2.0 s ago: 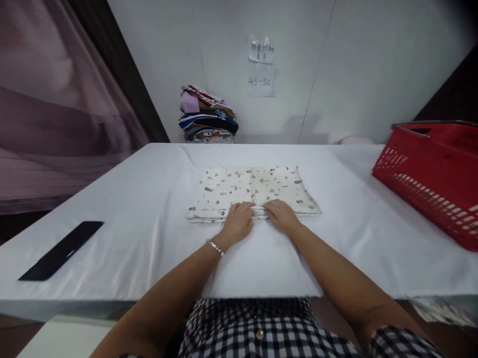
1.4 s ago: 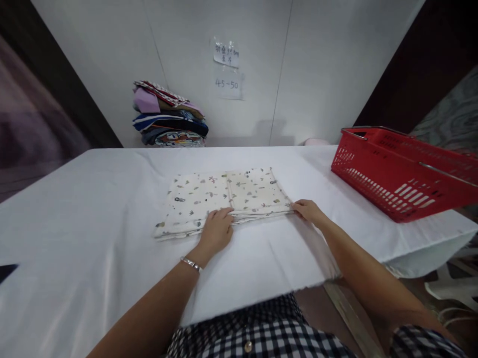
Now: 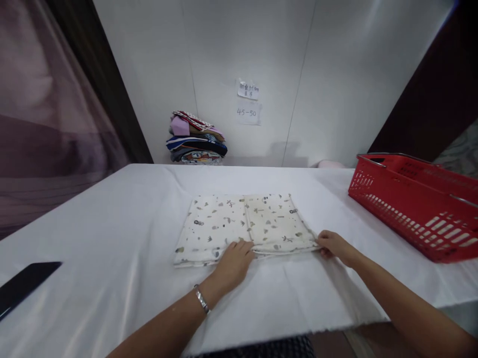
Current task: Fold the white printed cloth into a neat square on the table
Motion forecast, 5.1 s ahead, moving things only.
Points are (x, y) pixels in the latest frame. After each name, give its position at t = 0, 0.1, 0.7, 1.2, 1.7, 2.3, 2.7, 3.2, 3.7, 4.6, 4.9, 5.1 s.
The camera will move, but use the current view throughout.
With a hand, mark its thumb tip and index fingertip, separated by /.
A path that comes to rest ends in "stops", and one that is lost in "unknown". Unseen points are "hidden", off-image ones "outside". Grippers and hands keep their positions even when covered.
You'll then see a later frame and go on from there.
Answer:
left hand: (245, 257)/(253, 260) (245, 261)/(253, 265) (233, 208)/(235, 206) (241, 207)/(241, 199) (247, 209)/(243, 198) (223, 206)/(215, 197) (222, 205)/(214, 197) (222, 204)/(214, 196) (220, 203)/(215, 196) (223, 255)/(234, 249) (234, 259)/(240, 251) (238, 259)/(241, 253)
right hand: (315, 240)/(320, 242) (315, 243)/(321, 246) (288, 200)/(291, 198) (278, 198)/(278, 193) (258, 204)/(258, 195) (253, 210)/(252, 201) (261, 203)/(261, 194) (272, 200)/(274, 193) (268, 211)/(267, 204) (264, 249)/(254, 248) (263, 253)/(253, 251) (262, 256)/(253, 251)

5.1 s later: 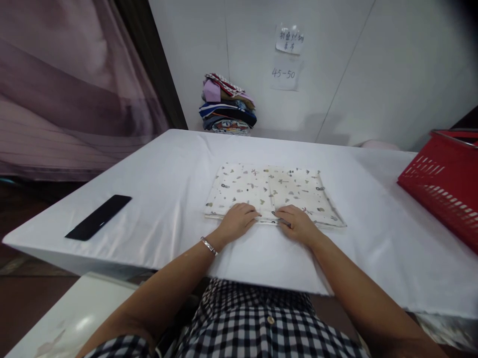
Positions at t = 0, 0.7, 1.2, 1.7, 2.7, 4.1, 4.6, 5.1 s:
left hand: (257, 220)/(260, 216) (258, 214)/(257, 215) (258, 213)/(256, 216) (260, 219)/(260, 214) (256, 213)/(260, 213) (239, 218)/(247, 212) (211, 215)/(225, 209) (225, 217)/(230, 210)

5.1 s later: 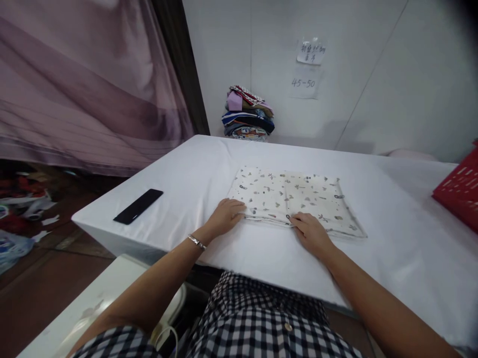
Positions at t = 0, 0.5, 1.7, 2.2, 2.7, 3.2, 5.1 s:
left hand: (242, 215)/(247, 209) (243, 214)/(246, 213) (238, 207)/(243, 208) (236, 210)/(241, 211) (224, 211)/(235, 207) (254, 215)/(258, 205) unknown
right hand: (295, 226)/(287, 222) (296, 226)/(287, 221) (296, 226)/(287, 221) (296, 226)/(286, 221) (295, 225)/(286, 221) (297, 224)/(287, 218) (350, 226)/(358, 227)

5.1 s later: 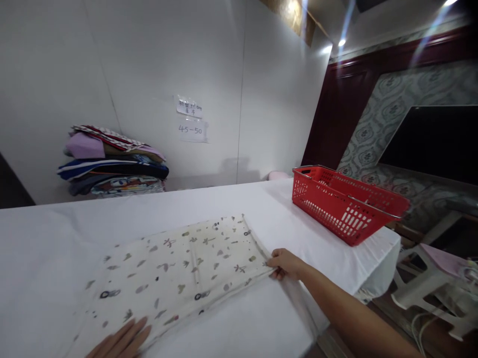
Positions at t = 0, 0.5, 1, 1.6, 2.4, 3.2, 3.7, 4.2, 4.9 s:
white printed cloth: (190, 271) (196, 272) (196, 273) (198, 245) (192, 247) stops
right hand: (266, 264)/(271, 260) (260, 242)/(263, 239) (244, 219)/(248, 216) (237, 207)/(244, 203) (249, 243)/(248, 234) (200, 271)/(196, 272) (201, 275)/(194, 272) (205, 272)/(192, 274) (200, 280)/(192, 278)

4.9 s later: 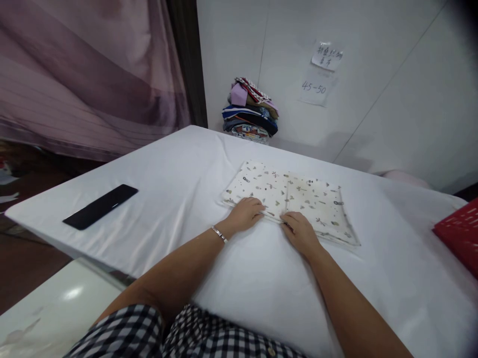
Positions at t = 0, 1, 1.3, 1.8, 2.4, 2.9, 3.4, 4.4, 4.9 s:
left hand: (263, 215)/(266, 211) (255, 208)/(260, 210) (255, 215)/(260, 211) (257, 210)/(258, 210) (253, 205)/(257, 207) (239, 203)/(246, 201) (237, 202)/(242, 202) (222, 200)/(229, 189) (224, 193)/(223, 194)
right hand: (284, 224)/(278, 218) (285, 222)/(278, 218) (284, 222)/(279, 219) (283, 222)/(279, 217) (284, 219)/(279, 217) (282, 222)/(278, 219) (258, 213)/(255, 208) (247, 210)/(243, 204) (247, 211)/(242, 203)

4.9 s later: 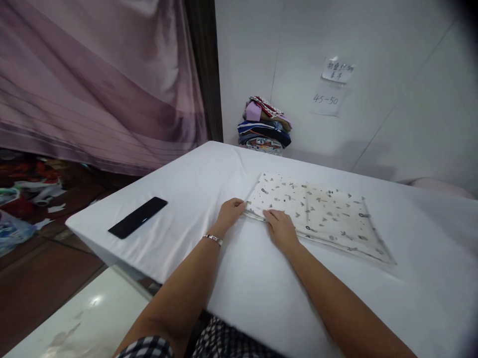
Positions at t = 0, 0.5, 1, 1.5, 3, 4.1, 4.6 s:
right hand: (268, 222)/(262, 213) (260, 217)/(258, 209) (256, 207)/(252, 203) (256, 211)/(249, 207) (394, 254)/(397, 261) (381, 253)/(388, 256) (391, 258)/(393, 252)

